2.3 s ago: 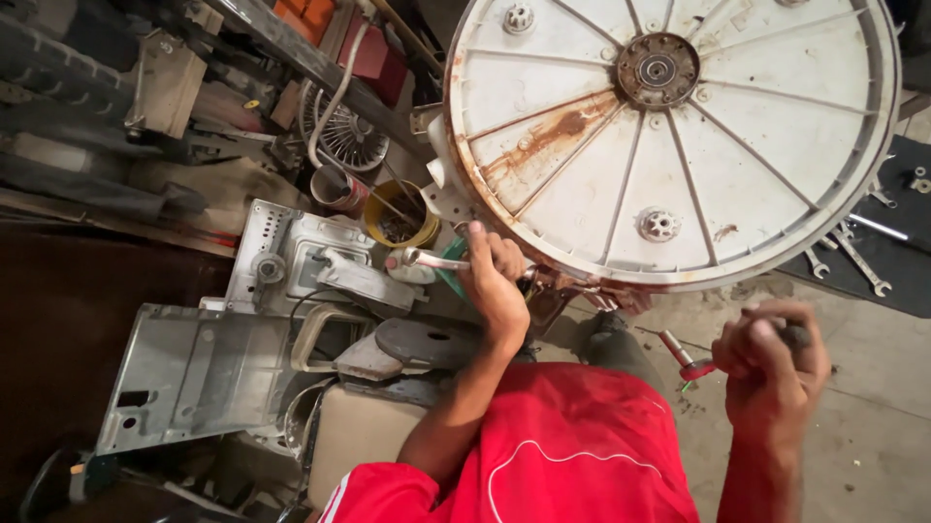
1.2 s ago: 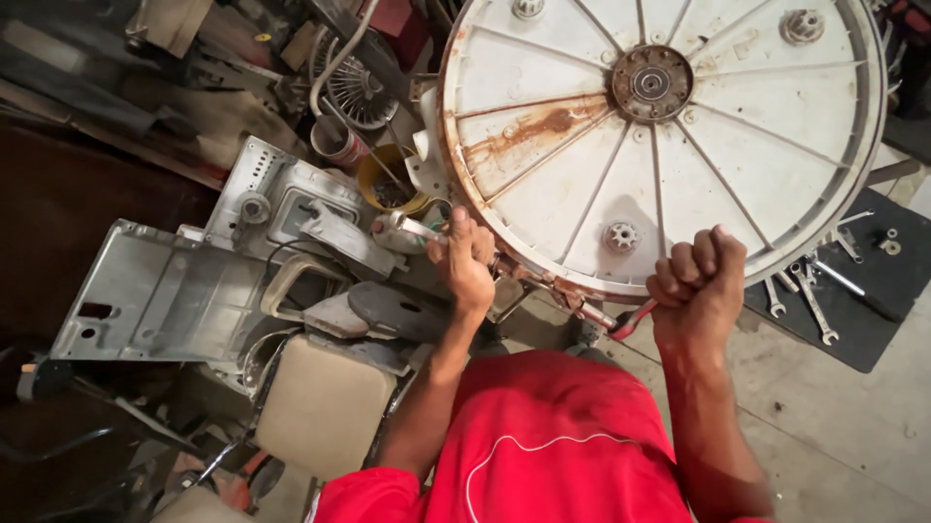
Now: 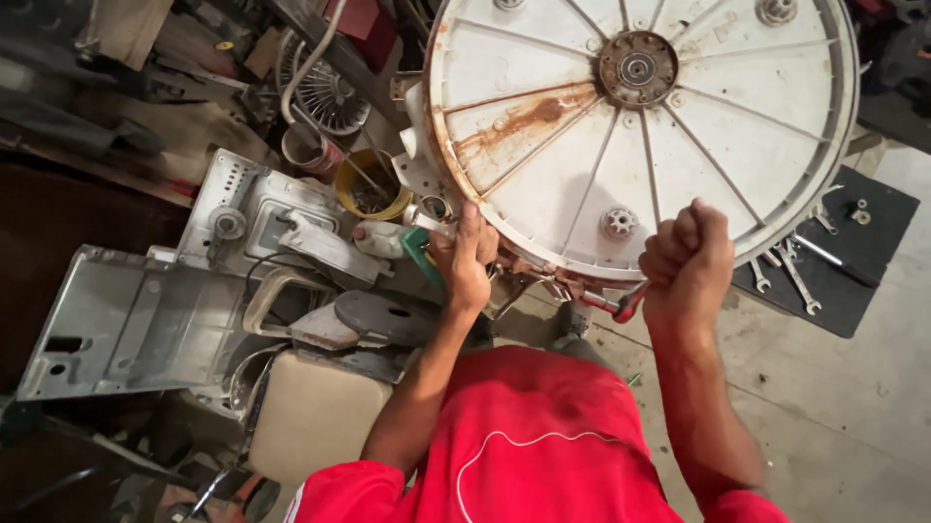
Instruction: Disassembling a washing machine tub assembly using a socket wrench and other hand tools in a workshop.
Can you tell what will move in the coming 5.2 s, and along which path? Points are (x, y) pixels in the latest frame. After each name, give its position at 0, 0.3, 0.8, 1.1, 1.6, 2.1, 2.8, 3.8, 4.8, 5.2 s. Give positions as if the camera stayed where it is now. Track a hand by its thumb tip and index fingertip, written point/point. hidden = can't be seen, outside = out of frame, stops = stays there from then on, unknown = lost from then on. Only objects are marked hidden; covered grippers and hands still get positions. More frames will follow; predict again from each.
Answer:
silver offset ring spanner: (465, 240) (460, 239) (463, 211) (459, 204) (467, 187) (466, 202) (473, 189) (471, 194) (409, 232) (444, 233)
socket ratchet with red and black handle: (650, 283) (647, 292) (644, 315) (638, 317) (616, 352) (653, 302) (647, 322) (644, 316) (598, 375) (584, 352)
left hand: (467, 209)/(475, 258) (454, 231)/(473, 263) (446, 190)/(470, 237) (444, 184)/(468, 234) (462, 172)/(468, 222) (454, 191)/(475, 237) (459, 170)/(476, 230) (463, 172)/(477, 230) (427, 233)/(424, 248) (454, 226)/(456, 249)
right hand: (694, 205)/(696, 250) (694, 238)/(690, 289) (678, 309)/(672, 349) (660, 317)/(658, 354) (593, 392)/(612, 408) (676, 264)/(689, 315) (679, 316)/(673, 355) (654, 299)/(650, 339) (572, 316)/(564, 343) (588, 292)/(567, 318)

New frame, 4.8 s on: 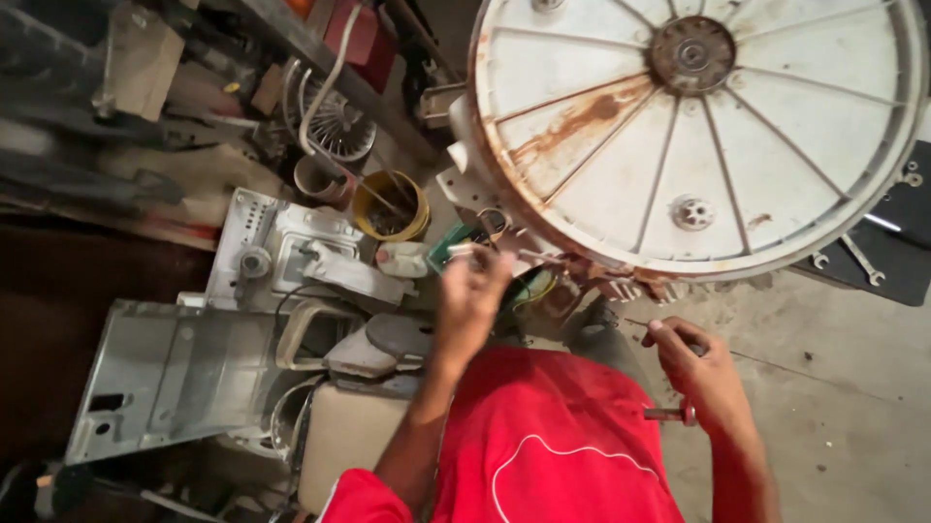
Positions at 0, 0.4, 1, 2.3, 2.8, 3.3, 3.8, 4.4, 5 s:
silver offset ring spanner: (477, 254) (510, 251) (528, 261) (517, 251) (511, 250) (510, 251) (469, 241) (474, 249) (555, 221)
socket ratchet with red and black handle: (692, 381) (674, 357) (677, 356) (695, 369) (690, 361) (693, 360) (750, 369) (776, 376) (784, 365)
left hand: (498, 254)/(493, 269) (523, 243)/(522, 266) (572, 276)/(528, 259) (524, 251)/(519, 256) (517, 251)/(517, 251) (515, 249)/(514, 258) (453, 207)/(459, 251) (459, 222)/(466, 256) (589, 198)/(559, 262)
right hand: (654, 322)/(647, 350) (669, 295)/(646, 324) (669, 296)/(648, 312) (680, 310)/(675, 307) (674, 303)/(669, 301) (690, 301)/(679, 317) (805, 318)/(797, 362) (832, 322)/(824, 367) (866, 317)/(851, 367)

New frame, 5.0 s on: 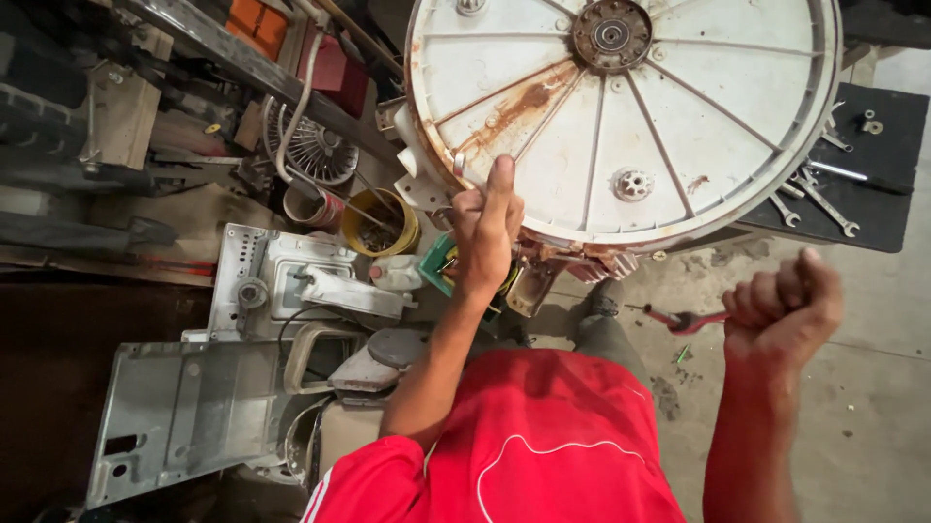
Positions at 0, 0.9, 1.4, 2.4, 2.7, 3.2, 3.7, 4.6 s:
silver offset ring spanner: (482, 200) (506, 214) (488, 208) (503, 198) (501, 176) (499, 194) (504, 175) (497, 187)
socket ratchet with red and black handle: (732, 314) (683, 240) (682, 238) (689, 250) (669, 308) (681, 232) (666, 316) (688, 254)
left hand: (506, 173)/(495, 241) (495, 212)/(506, 250) (482, 207)/(493, 247) (499, 189)/(505, 243) (497, 174)/(508, 239) (494, 185)/(505, 239) (500, 172)/(510, 237) (493, 181)/(506, 240)
right hand: (798, 255)/(794, 306) (716, 136)/(720, 193) (698, 139)/(721, 197) (732, 171)/(727, 237) (661, 291)/(665, 340) (703, 124)/(708, 181) (675, 333)/(666, 365) (720, 179)/(715, 247)

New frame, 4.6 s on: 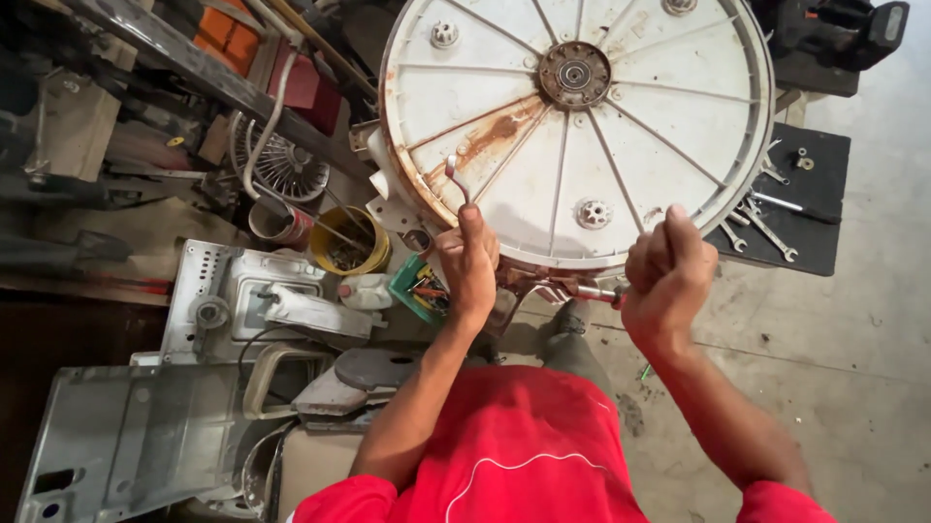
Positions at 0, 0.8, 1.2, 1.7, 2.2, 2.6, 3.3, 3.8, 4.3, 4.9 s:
silver offset ring spanner: (470, 212) (476, 213) (473, 189) (455, 230) (462, 213) (459, 214) (457, 212) (456, 229) (461, 229) (471, 243)
socket ratchet with red and black handle: (647, 279) (641, 260) (627, 320) (645, 260) (648, 300) (675, 335) (602, 456) (603, 357) (617, 344) (628, 343)
left hand: (466, 207)/(478, 263) (473, 201)/(481, 259) (467, 188)/(478, 251) (438, 222)/(460, 265) (450, 207)/(466, 258) (447, 206)/(463, 257) (455, 215)/(465, 260) (448, 226)/(462, 267) (455, 227)/(468, 269) (470, 242)/(479, 278)
right hand: (675, 211)/(671, 273) (657, 162)/(665, 211) (624, 304)/(633, 342) (666, 170)/(676, 220) (675, 275)/(671, 321) (721, 279)/(718, 328) (585, 422)/(580, 443) (628, 309)/(611, 306) (624, 274)/(614, 285) (603, 284)/(596, 293)

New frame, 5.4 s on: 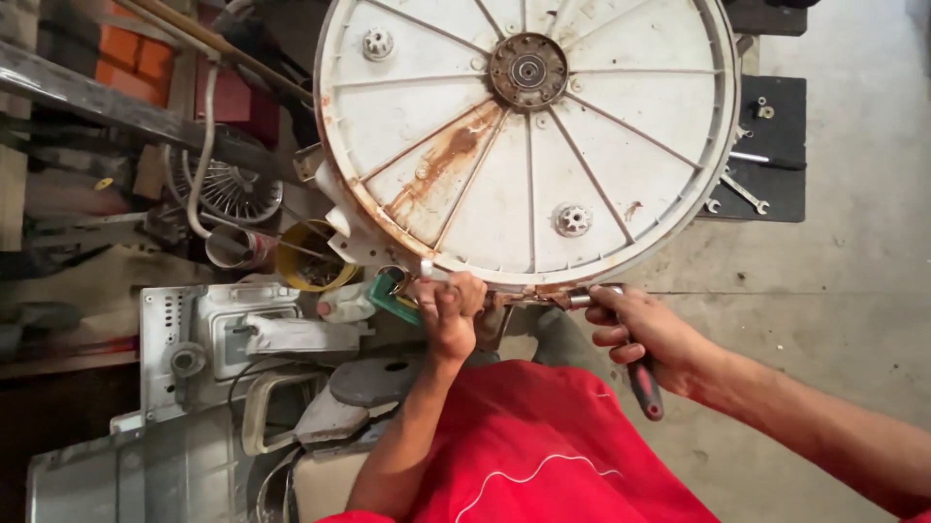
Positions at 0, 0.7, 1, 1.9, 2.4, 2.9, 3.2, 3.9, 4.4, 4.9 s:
silver offset ring spanner: (445, 285) (467, 256) (457, 249) (442, 282) (450, 276) (443, 271) (447, 264) (443, 266) (438, 260) (448, 273)
socket ratchet with red and black handle: (634, 356) (608, 359) (607, 339) (605, 353) (603, 347) (607, 364) (602, 339) (616, 361) (604, 334) (622, 366)
left hand: (440, 286)/(454, 314) (467, 253)/(471, 305) (460, 245)/(466, 301) (428, 279)/(452, 312) (436, 276)/(459, 310) (435, 271)/(455, 309) (437, 262)/(454, 303) (434, 265)/(456, 306) (431, 257)/(454, 302) (447, 270)/(461, 309)

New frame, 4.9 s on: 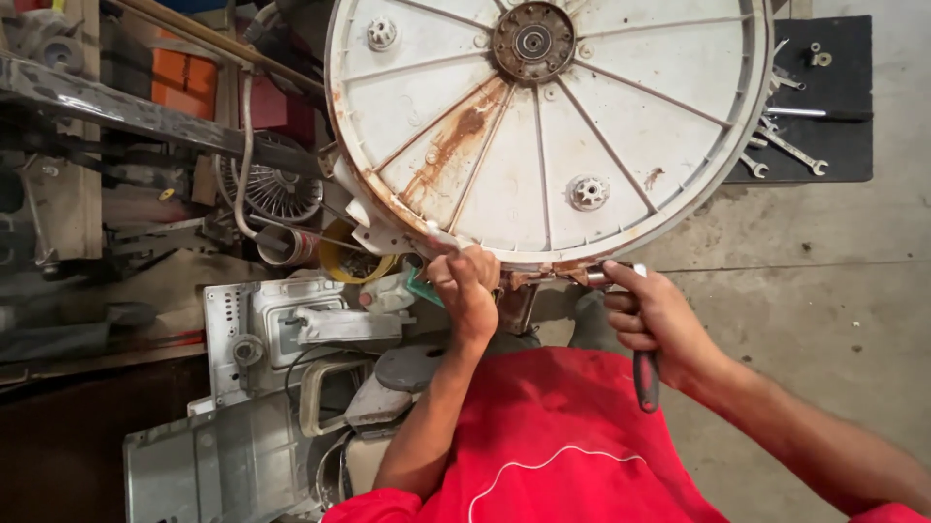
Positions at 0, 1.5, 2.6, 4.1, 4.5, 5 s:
silver offset ring spanner: (460, 253) (443, 244) (454, 245) (347, 294) (368, 289) (439, 345)
socket ratchet with red and black handle: (643, 340) (625, 322) (631, 338) (629, 345) (625, 356) (622, 355)
left hand: (456, 249)/(476, 288) (436, 243)/(466, 284) (452, 250)/(462, 285) (306, 290)/(366, 315) (368, 303)/(390, 324) (432, 344)/(445, 375)
right hand: (604, 263)/(598, 281) (610, 275)/(611, 277) (617, 274)/(613, 273) (628, 291)/(633, 299) (625, 301)/(630, 312) (621, 300)/(624, 310)

